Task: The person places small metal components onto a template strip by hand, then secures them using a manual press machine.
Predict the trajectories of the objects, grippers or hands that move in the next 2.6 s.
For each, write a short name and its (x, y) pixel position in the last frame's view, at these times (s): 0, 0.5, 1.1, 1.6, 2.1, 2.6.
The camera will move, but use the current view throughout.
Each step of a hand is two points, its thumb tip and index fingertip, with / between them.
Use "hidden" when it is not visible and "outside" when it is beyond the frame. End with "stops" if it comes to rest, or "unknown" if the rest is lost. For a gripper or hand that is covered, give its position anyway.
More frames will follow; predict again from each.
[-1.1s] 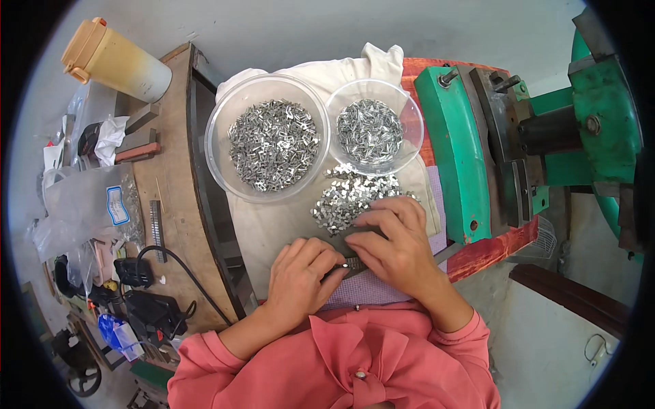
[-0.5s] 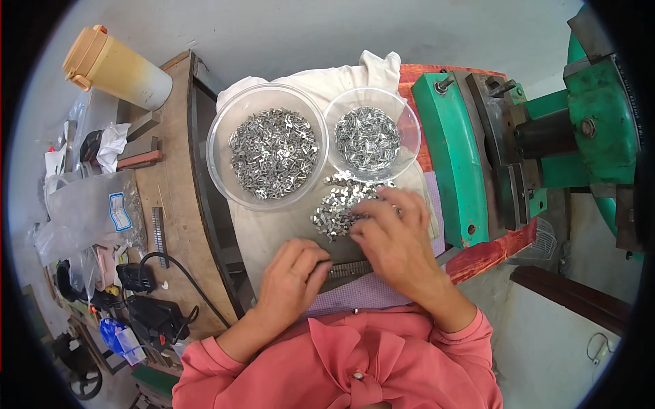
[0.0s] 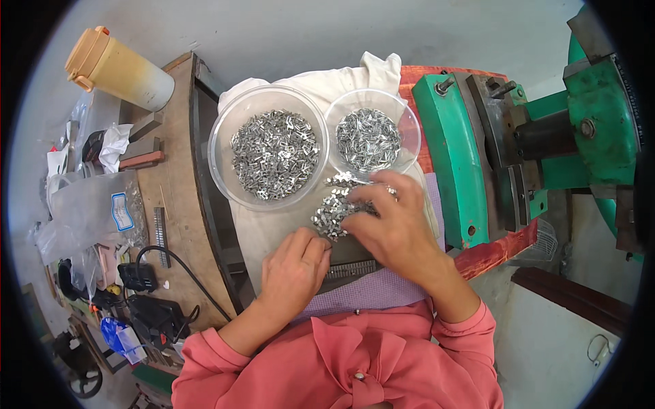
small silver metal component: (330, 241) (320, 256) (320, 257) (326, 265) hidden hidden
small silver metal component: (342, 227) (326, 234) (366, 268) (352, 262) hidden hidden
left hand: (324, 253)/(322, 249) (315, 260)/(312, 257) (312, 260)/(312, 254) (319, 269)/(317, 263) (330, 274)/(329, 268) (338, 276)/(338, 266)
right hand: (358, 224)/(353, 220) (339, 249)/(338, 244) (372, 273)/(375, 267) (360, 276)/(360, 272) (349, 244)/(346, 240) (347, 246)/(348, 239)

